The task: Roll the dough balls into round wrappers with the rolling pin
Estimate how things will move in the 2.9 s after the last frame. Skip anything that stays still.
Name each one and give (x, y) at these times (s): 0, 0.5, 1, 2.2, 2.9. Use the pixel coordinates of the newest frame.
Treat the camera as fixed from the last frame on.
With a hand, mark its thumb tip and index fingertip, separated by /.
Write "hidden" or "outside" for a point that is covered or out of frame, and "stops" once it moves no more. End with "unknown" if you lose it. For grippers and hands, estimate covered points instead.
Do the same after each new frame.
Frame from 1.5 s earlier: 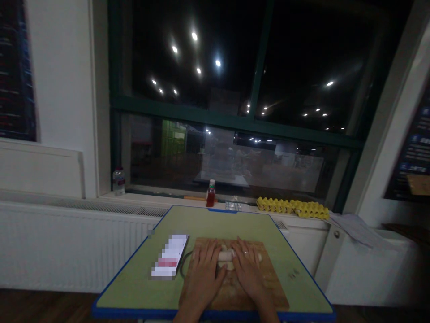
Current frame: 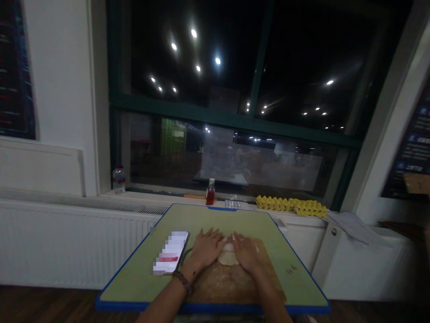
left hand: (225, 239)/(224, 237) (222, 233)/(220, 226) (220, 235)/(218, 239) (224, 241)/(223, 240) (228, 257)/(225, 243)
right hand: (234, 239)/(233, 235) (233, 233)/(233, 231) (234, 237)/(233, 239) (236, 245)/(235, 240) (236, 252)/(237, 243)

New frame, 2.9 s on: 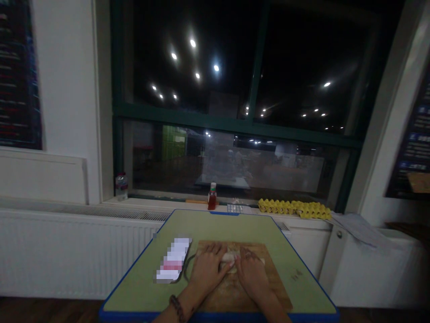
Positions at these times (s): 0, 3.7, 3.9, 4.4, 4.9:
right hand: (240, 258)/(241, 249) (242, 246)/(240, 247) (240, 246)/(239, 248) (239, 247)/(239, 247) (243, 253)/(243, 245)

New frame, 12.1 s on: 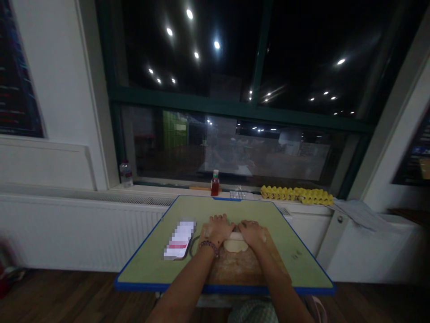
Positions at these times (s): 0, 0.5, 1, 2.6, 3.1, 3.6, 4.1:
left hand: (233, 224)/(227, 220) (233, 224)/(227, 224) (232, 224)/(226, 226) (232, 226)/(229, 223) (231, 223)/(224, 217) (229, 220)/(224, 217) (228, 217)/(224, 216)

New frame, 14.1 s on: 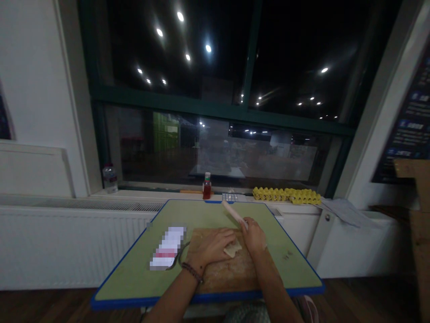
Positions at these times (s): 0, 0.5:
flattened piece of dough: (232, 248) (229, 234)
left hand: (235, 254)/(236, 248) (225, 227)/(229, 227)

